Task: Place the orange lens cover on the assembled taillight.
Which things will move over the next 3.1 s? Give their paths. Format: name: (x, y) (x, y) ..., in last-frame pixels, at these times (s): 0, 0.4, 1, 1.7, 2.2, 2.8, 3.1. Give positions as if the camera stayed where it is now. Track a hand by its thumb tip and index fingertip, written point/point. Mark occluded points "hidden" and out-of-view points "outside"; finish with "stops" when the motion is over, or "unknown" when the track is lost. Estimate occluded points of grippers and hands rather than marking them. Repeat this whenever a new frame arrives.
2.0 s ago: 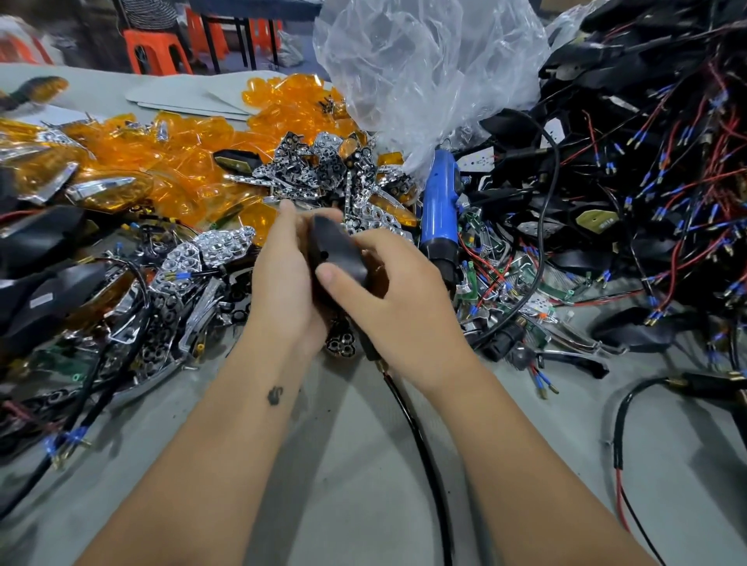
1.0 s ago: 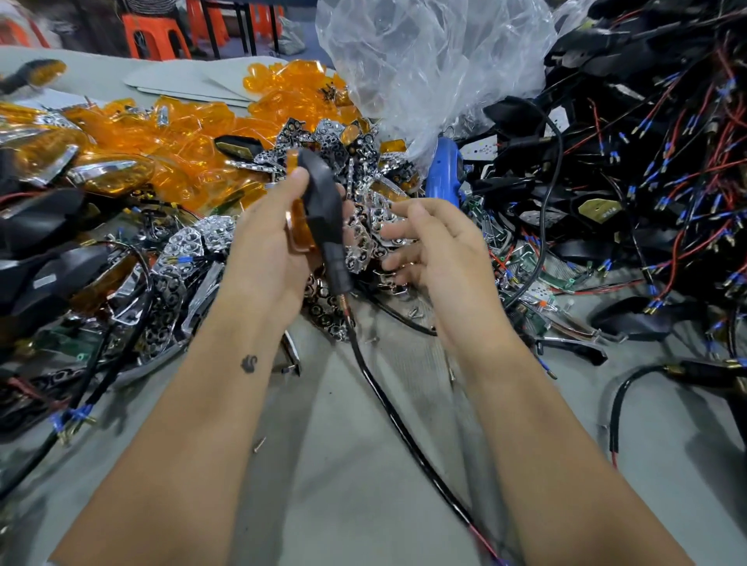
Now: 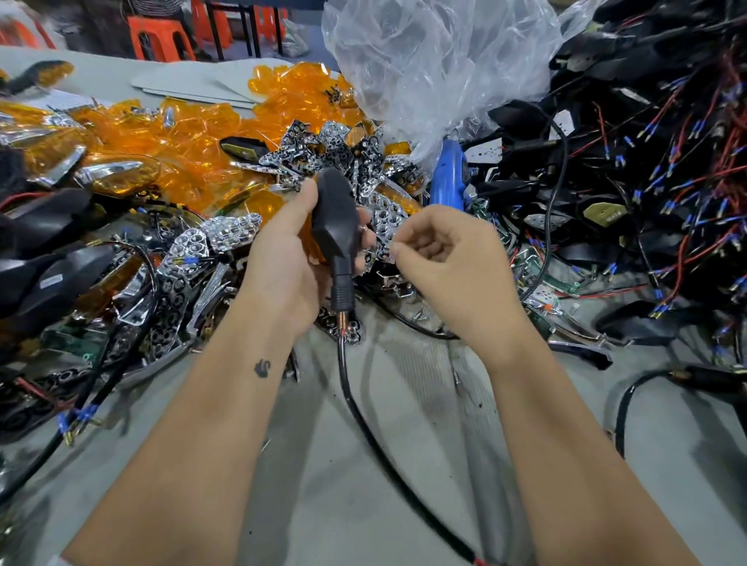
black taillight with orange lens: (333, 219) (376, 243) (380, 249) (375, 248) (352, 227) (337, 226) (344, 232)
small silver screw: (391, 247) (404, 210) (402, 216) hidden hidden hidden hidden
blue electric screwdriver: (448, 187) (448, 187) (448, 187) (448, 187) (448, 187) (448, 193) (444, 165)
left hand: (314, 180)/(355, 194) (360, 201)/(410, 222) (364, 205)/(412, 230) (358, 208)/(398, 231) (386, 225)/(386, 221) (354, 210)/(363, 200) (358, 212)/(373, 204)
right hand: (398, 253)/(393, 251) (405, 224)/(407, 207) (408, 222)/(410, 213) (414, 231)/(397, 221) (374, 243)/(367, 217) (452, 213)/(455, 207) (435, 198)/(462, 169)

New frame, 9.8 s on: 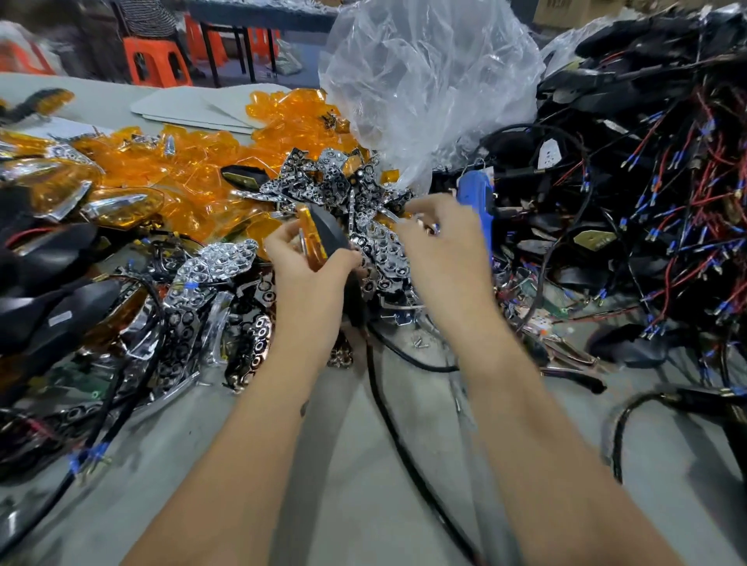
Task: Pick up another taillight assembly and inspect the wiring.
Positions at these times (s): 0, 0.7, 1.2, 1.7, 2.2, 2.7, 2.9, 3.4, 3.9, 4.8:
black taillight with orange lens: (323, 239) (329, 185) (71, 101) (90, 193) stops
black taillight housing with wired LED board: hidden hidden hidden hidden hidden hidden hidden (615, 280) (573, 238) (536, 207)
left hand: (356, 249)/(307, 220) (320, 230)/(357, 256) (32, 140)/(30, 154) (266, 237)/(257, 198) (497, 347)/(518, 336) (489, 339)/(513, 333) (485, 332)/(514, 331) (462, 287)/(490, 277) (430, 274)/(452, 258) (450, 310)/(474, 310)
right hand: (400, 221)/(398, 205) (316, 233)/(334, 217) (257, 260)/(234, 252) (335, 275)/(312, 271) (625, 295)/(621, 283) (633, 254)/(628, 294) (606, 252)/(608, 295) (537, 267)/(555, 314) (424, 335)/(447, 373) (520, 250)/(530, 265)

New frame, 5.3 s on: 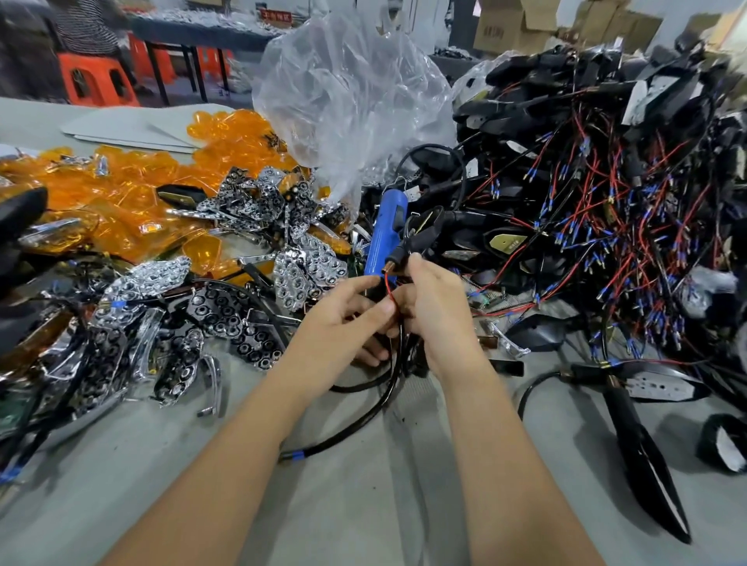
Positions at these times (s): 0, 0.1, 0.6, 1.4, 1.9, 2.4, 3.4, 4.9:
black taillight housing with wired LED board: (425, 236) (420, 240) (405, 266) (364, 217) (275, 229) (320, 243) (322, 254) (163, 234)
left hand: (386, 303)/(385, 279) (391, 316)/(396, 287) (379, 287)/(388, 288) (270, 240)/(307, 233) (277, 250)/(284, 230) (323, 276)/(326, 228) (322, 268)/(330, 272) (167, 230)/(179, 230)
right hand: (412, 256)/(382, 277) (404, 259)/(377, 279) (409, 263)/(399, 277) (376, 227)/(380, 208) (291, 256)/(287, 236) (312, 247)/(318, 230) (346, 250)/(334, 223) (309, 277)/(309, 246)

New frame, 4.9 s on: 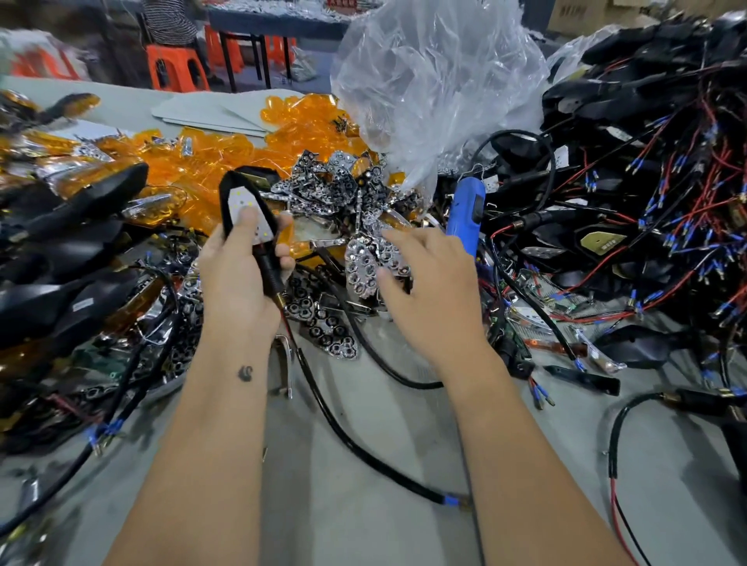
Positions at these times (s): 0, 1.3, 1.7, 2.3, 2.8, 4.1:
black taillight housing with wired LED board: (247, 212) (348, 229) (367, 238) (375, 256) (381, 256) (398, 264)
chrome multi-hole reflector: (362, 266) (373, 220) (391, 227) (417, 238) (393, 250) (407, 260)
left hand: (251, 208)/(262, 209) (353, 228)/(359, 218) (377, 242)/(387, 224) (367, 235)/(389, 251) (370, 239)/(397, 252) (409, 258)/(419, 253)
right hand: (383, 265)/(384, 233) (380, 248)/(372, 233) (383, 246)/(418, 223) (420, 225)/(423, 227) (391, 237)/(400, 223) (420, 217)/(405, 225)

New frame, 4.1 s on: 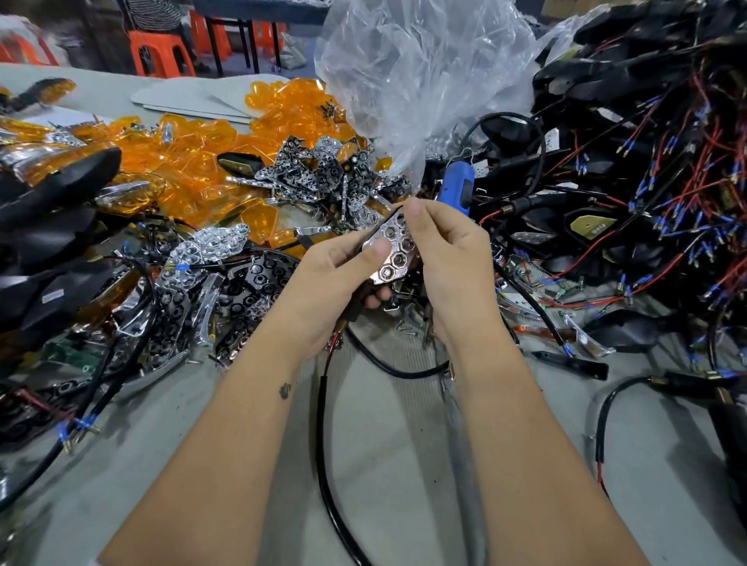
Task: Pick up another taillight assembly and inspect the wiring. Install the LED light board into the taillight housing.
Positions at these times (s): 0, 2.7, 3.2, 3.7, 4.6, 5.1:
black taillight housing with wired LED board: (383, 250) (470, 233) (471, 237) (463, 234) (403, 226) (220, 184)
chrome multi-hole reflector: (392, 245) hidden hidden (464, 232) (404, 222) (220, 180)
left hand: (394, 243)/(404, 238) (407, 320)/(396, 341) (391, 308)/(392, 318) (399, 312)/(392, 325) (382, 241)/(394, 269) (200, 204)/(225, 226)

